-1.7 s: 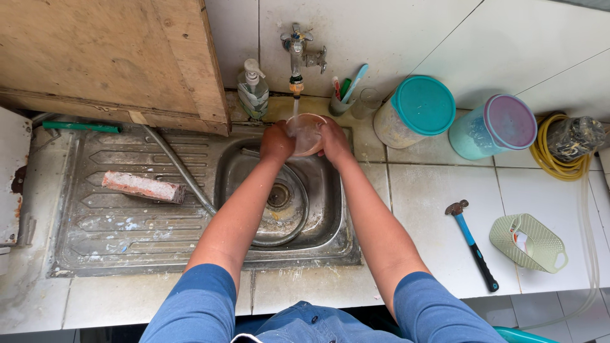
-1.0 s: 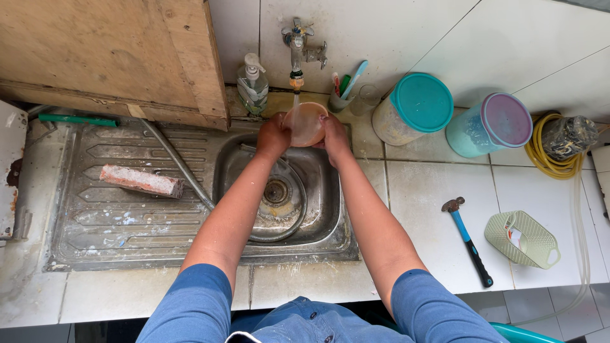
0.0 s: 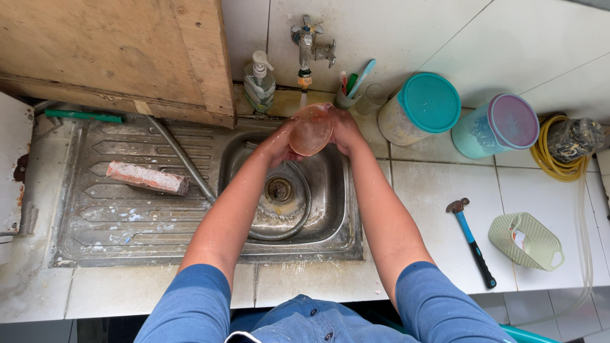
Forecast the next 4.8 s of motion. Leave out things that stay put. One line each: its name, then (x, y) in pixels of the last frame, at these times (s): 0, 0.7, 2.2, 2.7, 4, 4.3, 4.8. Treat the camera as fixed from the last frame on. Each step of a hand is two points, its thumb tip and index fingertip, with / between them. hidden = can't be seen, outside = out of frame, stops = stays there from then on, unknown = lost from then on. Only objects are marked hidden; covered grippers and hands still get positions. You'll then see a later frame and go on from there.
translucent orange bowl: (311, 131) (309, 126) (302, 134) (303, 141) (313, 126) (304, 122) (309, 118)
left hand: (299, 115)/(312, 128) (289, 112)/(302, 110) (282, 124)/(297, 128) (275, 121)/(302, 129) (300, 113)/(291, 124) (297, 132)/(301, 123) (273, 115)/(290, 121)
right hand: (325, 101)/(311, 106) (299, 149)/(297, 136) (304, 163)/(303, 159) (320, 139)/(331, 126) (328, 103)/(316, 109) (315, 98)/(302, 100) (330, 109)/(311, 108)

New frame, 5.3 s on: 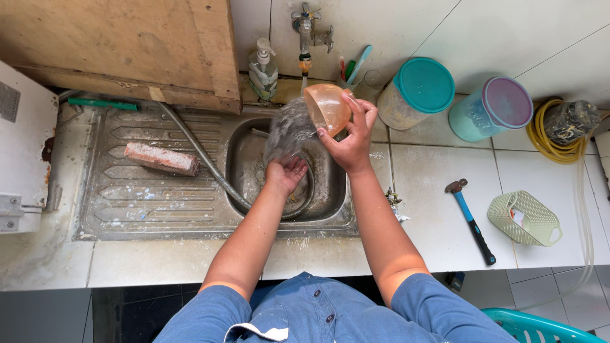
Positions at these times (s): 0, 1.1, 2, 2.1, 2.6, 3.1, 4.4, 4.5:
translucent orange bowl: (328, 109) (300, 113) (309, 118) (322, 120) (423, 173) (432, 181) stops
left hand: (280, 150)/(296, 148) (232, 197)/(236, 186) (301, 19)/(309, 7) (305, 10)/(306, 7) (296, 65)/(292, 48) (300, 229)/(294, 224) (303, 243)/(297, 233) (304, 243)/(297, 234)
right hand: (321, 130)/(346, 96) (314, 114)/(304, 110) (328, 121)/(313, 116) (344, 126)/(331, 116) (444, 180)/(434, 171) (438, 184)/(433, 175) (400, 246)/(408, 211) (397, 247)/(404, 211)

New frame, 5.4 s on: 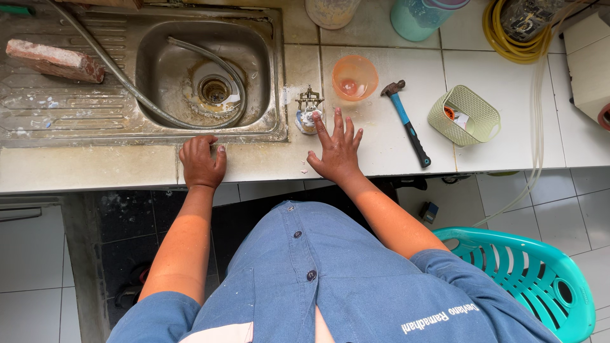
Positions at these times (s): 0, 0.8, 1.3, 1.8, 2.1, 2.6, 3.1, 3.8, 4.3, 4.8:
left hand: (220, 148)/(215, 141) (221, 145)/(216, 138) (221, 146)/(214, 139) (223, 150)/(213, 140) (249, 137)/(241, 128) (288, 114)/(283, 97) unknown
right hand: (312, 155)/(314, 114) (312, 152)/(315, 111) (313, 151)/(322, 108) (314, 147)/(322, 108) (318, 148)/(319, 113) (333, 130)/(313, 104) (317, 150)/(304, 123) (327, 139)/(306, 121) (334, 146)/(308, 132) (339, 140)/(312, 132)

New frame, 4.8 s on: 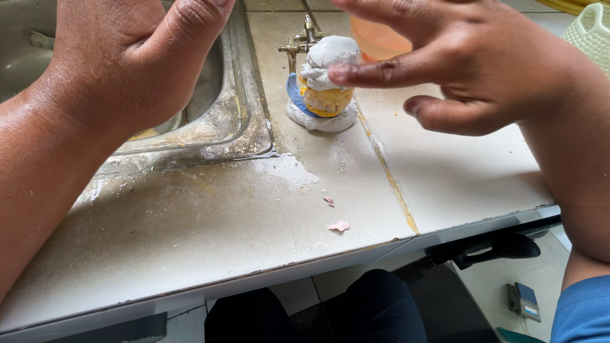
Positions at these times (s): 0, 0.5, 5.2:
left hand: outside/(209, 33) outside/(176, 50) outside/(219, 1)
right hand: (426, 94)/(342, 74) (427, 83)/(367, 45) outside

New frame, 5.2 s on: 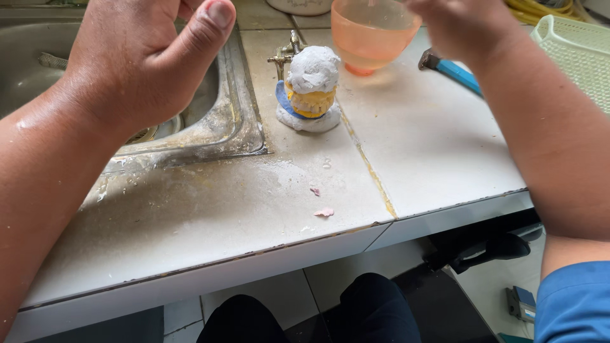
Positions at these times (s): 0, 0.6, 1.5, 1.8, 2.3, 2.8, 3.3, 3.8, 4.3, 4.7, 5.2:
left hand: (225, 12)/(213, 18) (284, 128)/(286, 108) (275, 124)/(263, 112) (276, 120)/(275, 102) (276, 119)/(277, 94) (271, 115)/(270, 90) (269, 114)/(268, 90) (266, 112)/(271, 85) (265, 113)/(274, 84) (263, 111)/(272, 81) (258, 90)/(262, 57)
right hand: (392, 1)/(380, 7) (361, 39)/(368, 46) (365, 128)/(317, 93) (363, 125)/(314, 92) (345, 121)/(301, 85) (367, 114)/(320, 87) (360, 122)/(311, 91) (374, 109)/(328, 82) (373, 108)/(332, 81) (375, 99)/(340, 58) (374, 101)/(340, 56)

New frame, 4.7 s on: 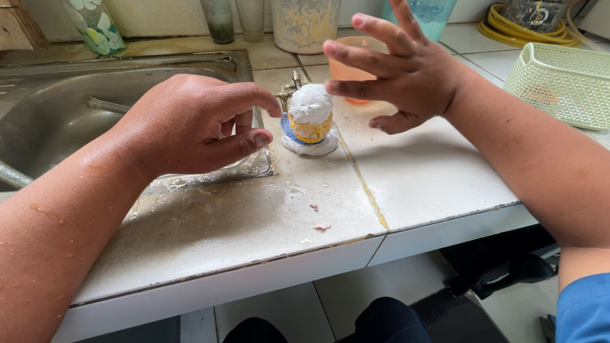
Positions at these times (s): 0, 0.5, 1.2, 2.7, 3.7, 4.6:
left hand: (268, 138)/(275, 114) (263, 121)/(266, 94) (262, 104)/(259, 80) (241, 175)/(228, 165) (238, 146)/(217, 143) (236, 147)/(217, 148)
right hand: (371, 124)/(337, 90) (370, 126)/(337, 89) (360, 121)/(319, 93) (351, 97)/(345, 77) (357, 61)/(291, 65) (337, 51)/(284, 80)

